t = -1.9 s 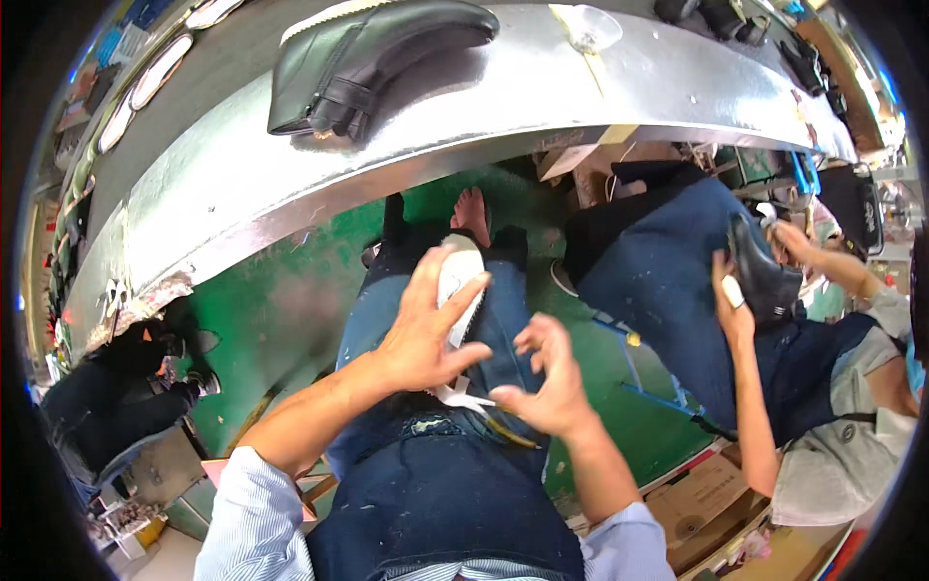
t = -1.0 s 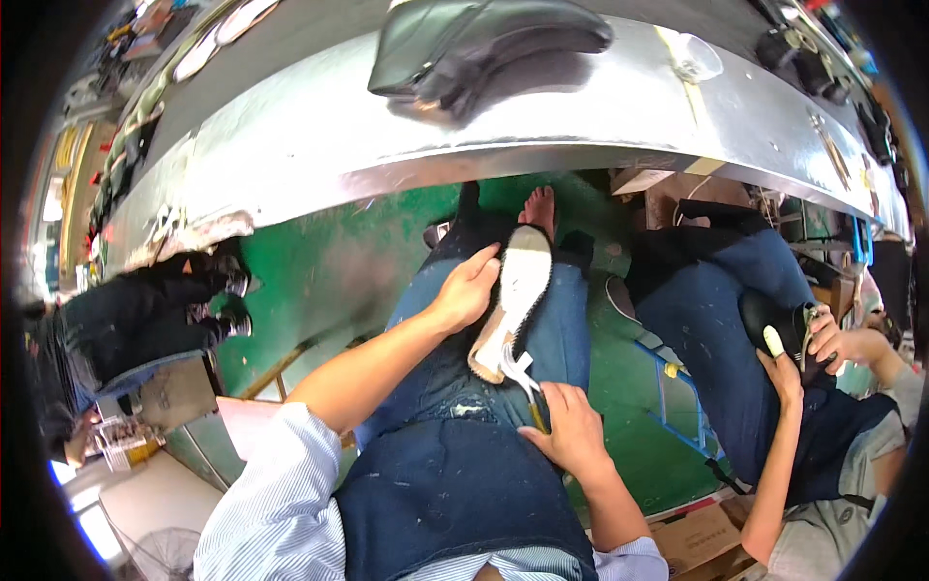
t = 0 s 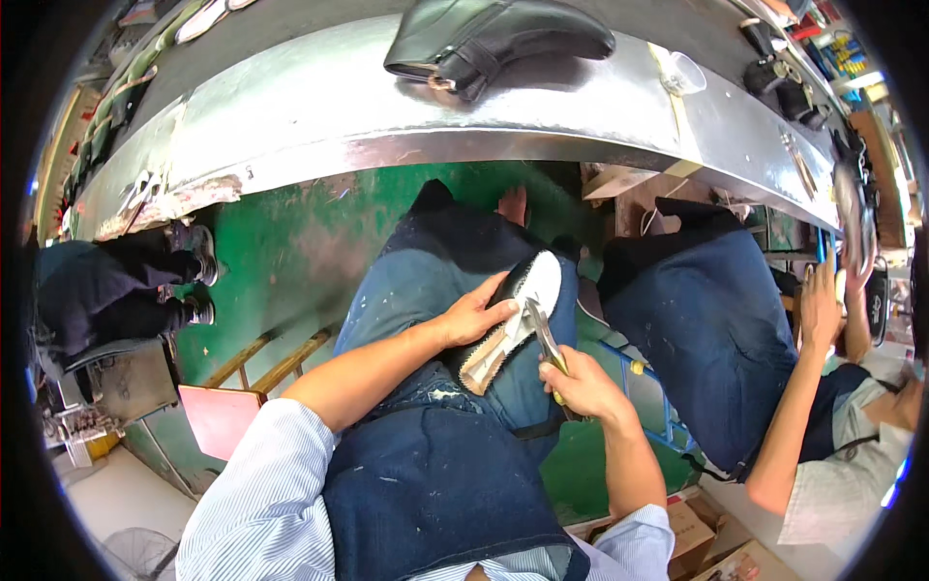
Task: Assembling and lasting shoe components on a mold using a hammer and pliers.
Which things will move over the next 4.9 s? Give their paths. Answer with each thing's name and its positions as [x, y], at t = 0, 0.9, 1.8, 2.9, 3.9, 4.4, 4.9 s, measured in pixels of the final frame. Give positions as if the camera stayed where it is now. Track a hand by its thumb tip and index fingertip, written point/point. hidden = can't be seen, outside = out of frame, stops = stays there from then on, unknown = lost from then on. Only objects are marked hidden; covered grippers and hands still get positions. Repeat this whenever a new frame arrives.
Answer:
black ankle boot on a last: [508, 322] [512, 322] [510, 318] [506, 318] [472, 300] [484, 301] [469, 329]
yellow-handled lasting pliers: [550, 349] [562, 281] [516, 369] [526, 343] [519, 413] [505, 402] [505, 402]
left hand: [515, 304]/[514, 274] [530, 302]/[514, 279] [531, 308]/[515, 287] [484, 359]/[479, 297] [449, 259]/[488, 270] [465, 272]/[497, 284] [442, 306]/[482, 310]
right hand: [540, 368]/[546, 368] [564, 301]/[562, 321] [534, 400]/[537, 368] [526, 365]/[539, 363] [527, 419]/[544, 398] [527, 286]/[503, 263] [509, 295]/[491, 272]

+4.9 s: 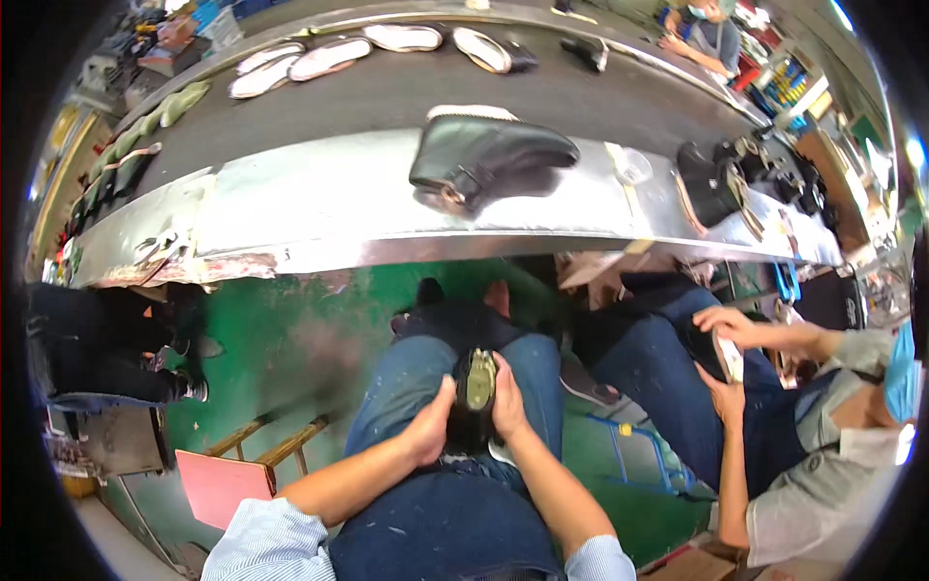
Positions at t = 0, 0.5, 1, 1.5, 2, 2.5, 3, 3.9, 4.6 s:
black ankle boot on a last: [473, 399] [389, 384] [348, 62] [390, 81] stops
black ankle boot on a last: [483, 157] [483, 157] [483, 157] [483, 157] [442, 151] [444, 166] [499, 404] [445, 412] [447, 406]
yellow-handled lasting pliers: [501, 455] [501, 455] [501, 455] [501, 455] [516, 468] [507, 467] [566, 436] [464, 445] [466, 411]
left hand: [449, 380]/[482, 384] [343, 421]/[353, 387] [345, 61]/[340, 65] [450, 86]/[437, 48] [516, 227]/[526, 215] [433, 201]/[405, 171] [495, 435]/[471, 382] [434, 394]/[438, 345] [439, 372]/[436, 338]
right hand: [504, 368]/[486, 353] [528, 417]/[534, 393] [523, 468]/[534, 440] [523, 464]/[536, 441] [521, 490]/[543, 465] [514, 486]/[529, 460] [571, 450]/[560, 440] [487, 476]/[474, 453] [494, 443]/[495, 415]

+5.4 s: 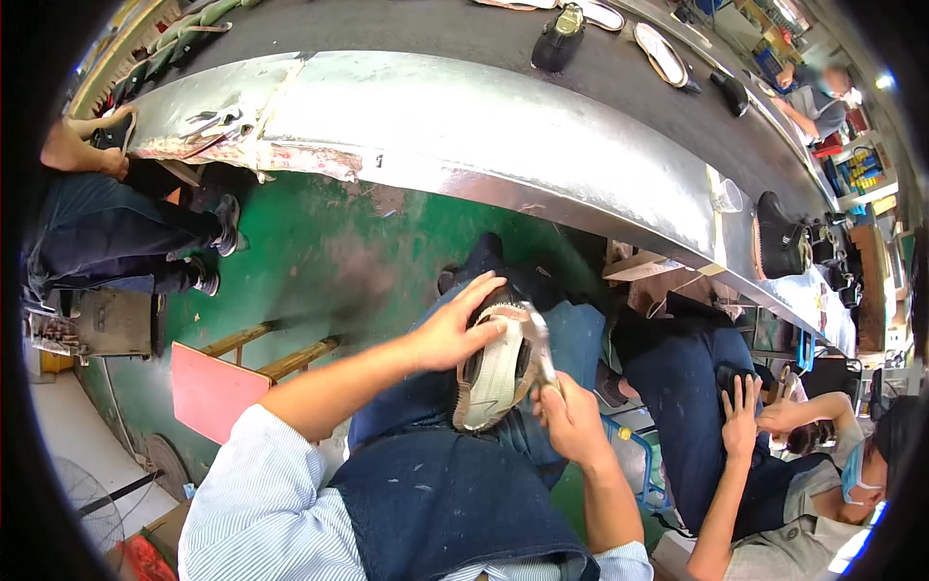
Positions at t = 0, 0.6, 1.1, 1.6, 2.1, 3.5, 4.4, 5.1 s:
black ankle boot on a last: [495, 363] [532, 371] [567, 374] [550, 376] [559, 384] [561, 377] stops
yellow-handled lasting pliers: [543, 356] [576, 376] [601, 431] [575, 416] [583, 418] [588, 397] [593, 360] [584, 380]
left hand: [499, 329]/[499, 281] [486, 421]/[497, 352] [601, 345]/[608, 296] [544, 337]/[550, 355] [541, 357]/[550, 349] [545, 388]/[551, 334] [555, 381]/[582, 360] [560, 378]/[561, 333]
right hand: [537, 387]/[538, 378] [537, 402]/[544, 377] [582, 443]/[585, 429] [570, 442]/[559, 429] [583, 455]/[590, 426] [587, 430]/[591, 425] [593, 381]/[586, 395] [581, 403]/[578, 407]

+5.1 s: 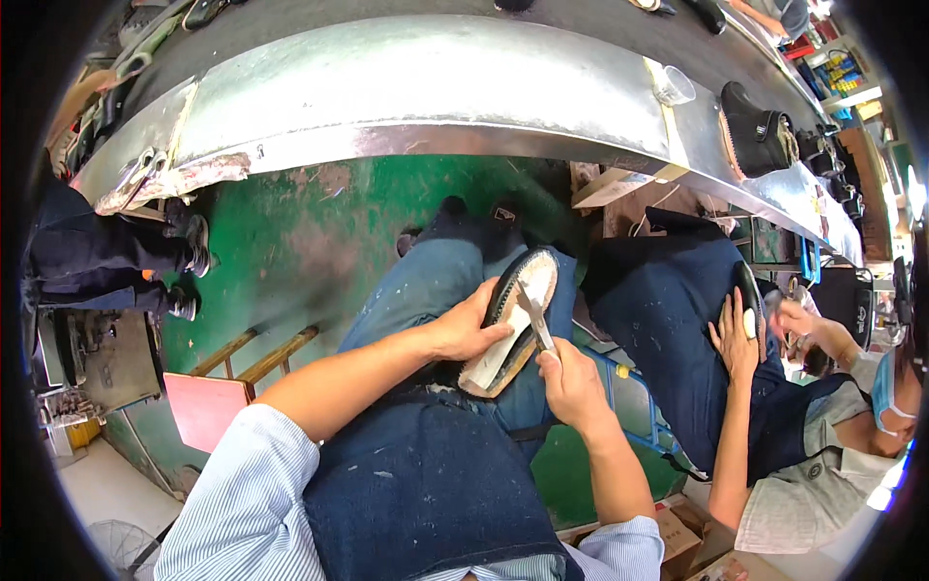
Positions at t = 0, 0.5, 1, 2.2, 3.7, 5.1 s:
black ankle boot on a last: [509, 322] [515, 321] [511, 324] [498, 314] [452, 317] [453, 324]
yellow-handled lasting pliers: [539, 325] [510, 388] [517, 412] [531, 378] [517, 391] [506, 402]
left hand: [510, 327]/[505, 276] [515, 333]/[508, 299] [483, 368]/[475, 307] [445, 301]/[480, 288] [446, 349]/[459, 298] [442, 357]/[462, 315]
right hand: [538, 352]/[540, 356] [530, 415]/[534, 379] [523, 438]/[514, 435] [567, 348]/[536, 346] [524, 434]/[518, 420] [510, 440]/[500, 441]

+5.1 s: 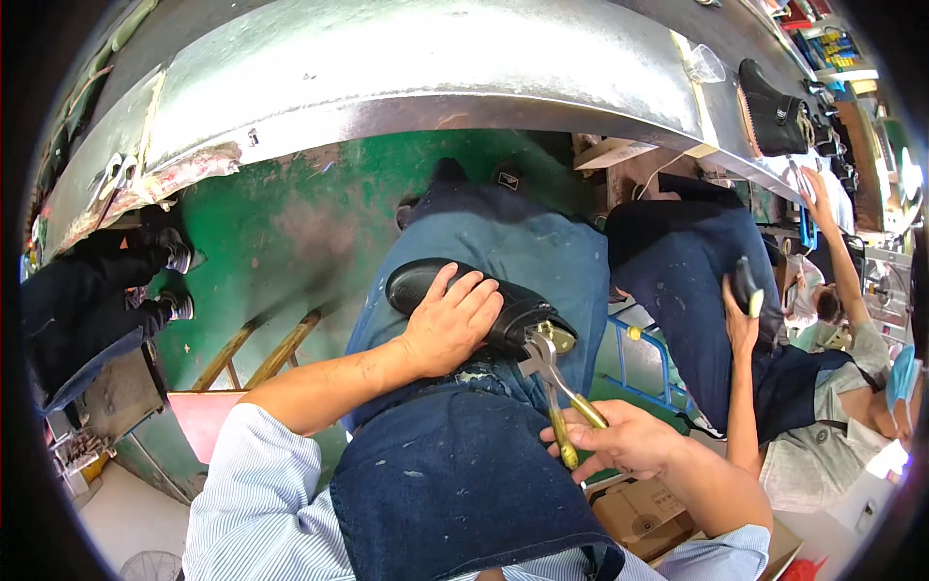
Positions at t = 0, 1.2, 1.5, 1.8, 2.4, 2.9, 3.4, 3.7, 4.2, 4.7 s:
black ankle boot on a last: [486, 308] [515, 279] [520, 302] [525, 298] [524, 292] [533, 295] [522, 288] [529, 293] stops
yellow-handled lasting pliers: [557, 389] [634, 330] [592, 353] [564, 355] [564, 355] [557, 344] [525, 353] [565, 319] [569, 322] [595, 319]
left hand: [476, 342]/[497, 299] [483, 313]/[478, 257] [506, 268]/[535, 294] [529, 359]/[483, 283] [515, 359]/[485, 276] [515, 366]/[492, 285] [484, 288]/[481, 271] [508, 303]/[497, 270] [517, 325]/[530, 283] [522, 318]/[534, 276]
right hand: [568, 428]/[551, 427] [621, 372]/[609, 350] [581, 384]/[571, 370] [577, 387]/[583, 354] [580, 392]/[581, 352] [582, 380]/[591, 362] [527, 381]/[535, 356] [582, 353]/[592, 310] [572, 347]/[574, 333] [599, 351]/[590, 344]

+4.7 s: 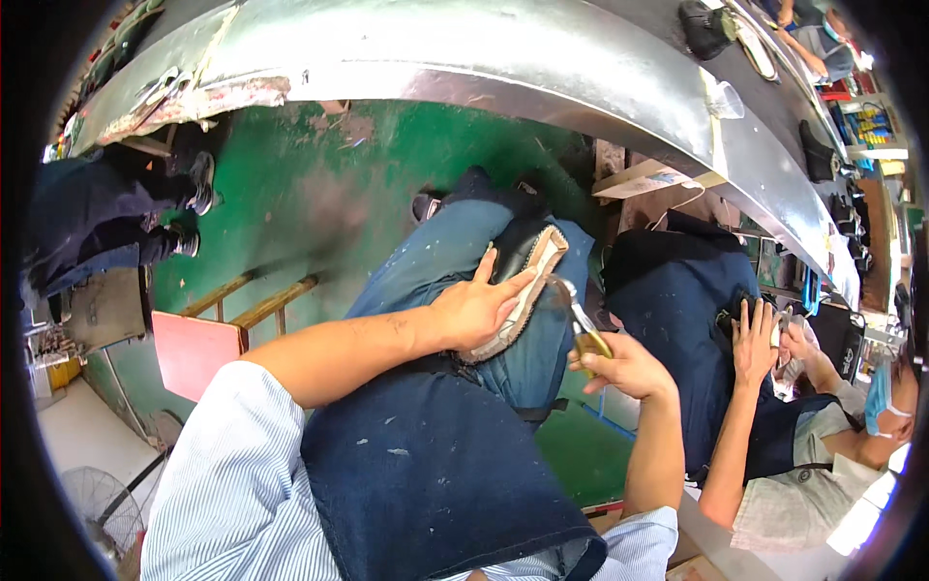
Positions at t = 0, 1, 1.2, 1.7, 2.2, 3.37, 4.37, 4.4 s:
black ankle boot on a last: [517, 286] [512, 295] [511, 290] [511, 292] [510, 277] [464, 285] [686, 11] [690, 15]
yellow-handled lasting pliers: [582, 324] [557, 301] [545, 313] [535, 324] [530, 379] [464, 329] stops
left hand: [510, 306]/[530, 269] [498, 310]/[477, 272] [499, 311]/[482, 265] [497, 319]/[484, 265] [525, 269]/[496, 232] [465, 299]/[465, 262] [665, 16]/outside [655, 12]/outside
right hand: [580, 355]/[573, 349] [557, 326]/[550, 338] [551, 331]/[555, 337] [530, 344]/[538, 341] [535, 398]/[547, 390] [476, 360]/[503, 302] [562, 330]/[566, 307] [568, 322]/[570, 300]

